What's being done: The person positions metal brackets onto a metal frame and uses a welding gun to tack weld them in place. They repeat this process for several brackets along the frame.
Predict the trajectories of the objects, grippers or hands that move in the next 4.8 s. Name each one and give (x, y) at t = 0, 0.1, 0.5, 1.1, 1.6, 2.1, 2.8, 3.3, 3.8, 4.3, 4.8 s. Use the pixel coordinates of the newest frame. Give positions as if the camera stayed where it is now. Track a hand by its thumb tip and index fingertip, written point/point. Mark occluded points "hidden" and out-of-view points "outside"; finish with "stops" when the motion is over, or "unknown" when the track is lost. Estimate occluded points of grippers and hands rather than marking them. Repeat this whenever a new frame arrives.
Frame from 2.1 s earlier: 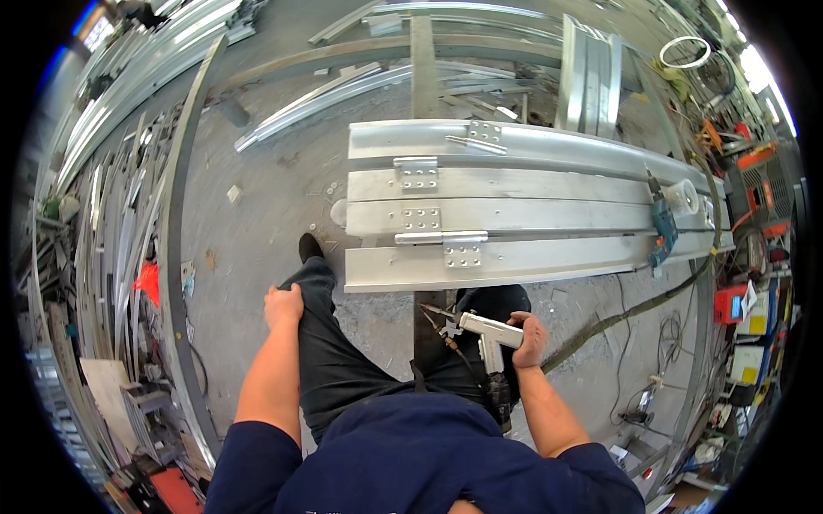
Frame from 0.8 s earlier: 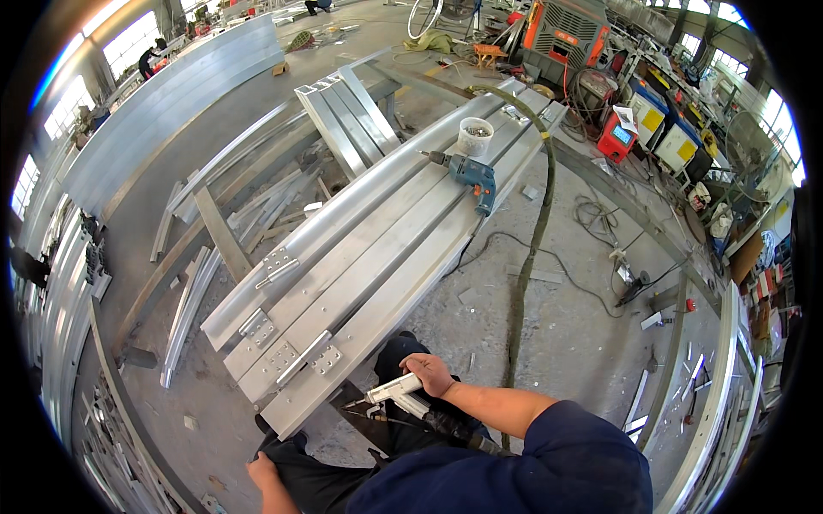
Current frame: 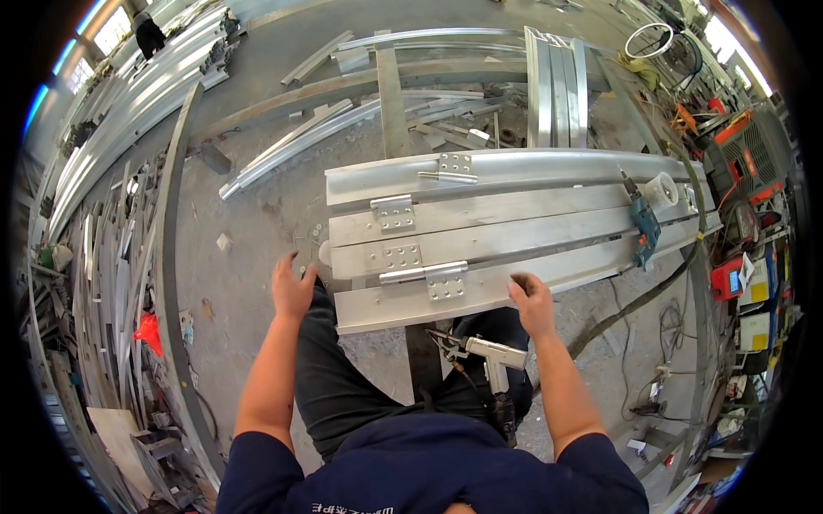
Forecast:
metal hinge bracket with pin: (454, 168) (454, 168) (454, 168) (450, 170) (449, 177) (433, 269) (428, 355) (422, 343) (412, 344) (421, 322) (455, 188)
left hand: (313, 268)/(295, 254) (337, 247)/(321, 227) (375, 230)/(361, 206) (307, 311)/(292, 304) (310, 307)/(297, 303) (332, 294)/(332, 291) (406, 328)/(415, 349) (401, 324)/(412, 344) (390, 318)/(400, 338) (370, 298)/(399, 310) (310, 321)/(291, 315)
right hand: (510, 285)/(509, 278) (491, 270)/(495, 259) (474, 239)/(483, 221) (461, 188)/(459, 151) (464, 182)/(464, 171) (452, 279)/(454, 280) (478, 327)/(470, 309) (435, 409)/(415, 383) (463, 335)/(456, 298) (450, 316)/(437, 308) (468, 185)/(465, 181)

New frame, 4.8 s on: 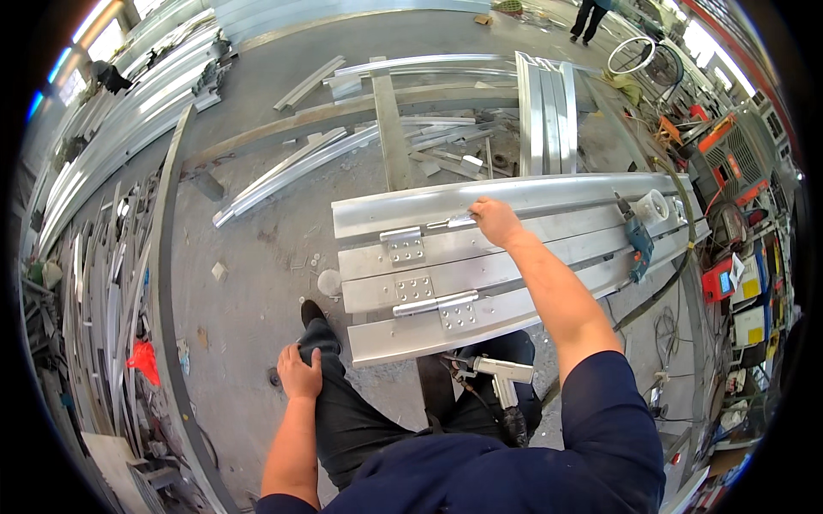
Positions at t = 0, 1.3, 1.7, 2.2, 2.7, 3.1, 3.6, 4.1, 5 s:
silver handheld welding gun with hose: (503, 371) (503, 371) (505, 378) (540, 408) (636, 434) (720, 372) (728, 298) (722, 252) (704, 228)
metal hinge bracket with pin: (462, 220) (444, 221) stops
left hand: (319, 354)/(298, 348) (318, 341)/(298, 336) (294, 333)/(277, 329) (265, 270)/(251, 265) (430, 289)/(402, 283) (706, 422)/(693, 412) (727, 360)/(723, 372) (729, 304)/(726, 317) (724, 274)/(721, 288)
right hand: (472, 216)/(469, 212) (507, 317)/(497, 315) (523, 391)/(514, 380) (546, 427)/(514, 426) (642, 453)/(628, 444) (731, 370)/(718, 375) (653, 420)/(642, 429) (636, 433)/(617, 441) (679, 384)/(660, 404)

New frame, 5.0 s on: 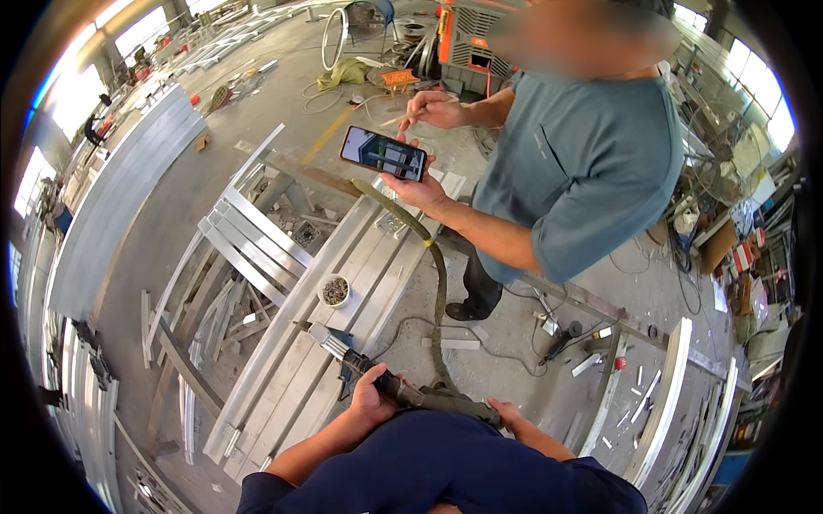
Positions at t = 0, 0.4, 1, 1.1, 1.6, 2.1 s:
silver handheld welding gun with hose: (332, 343) (335, 333) (344, 328) (349, 321) (339, 323) (339, 327)
left hand: (384, 366)/(395, 373) (394, 348)/(403, 353) (405, 337)/(416, 343) (407, 332)/(419, 338) (398, 332)/(409, 339) (392, 338)/(408, 345)
right hand: (488, 397)/(490, 412) (495, 374)/(503, 385) (497, 363)/(507, 373) (498, 361)/(508, 370) (494, 363)/(503, 373) (492, 367)/(502, 376)

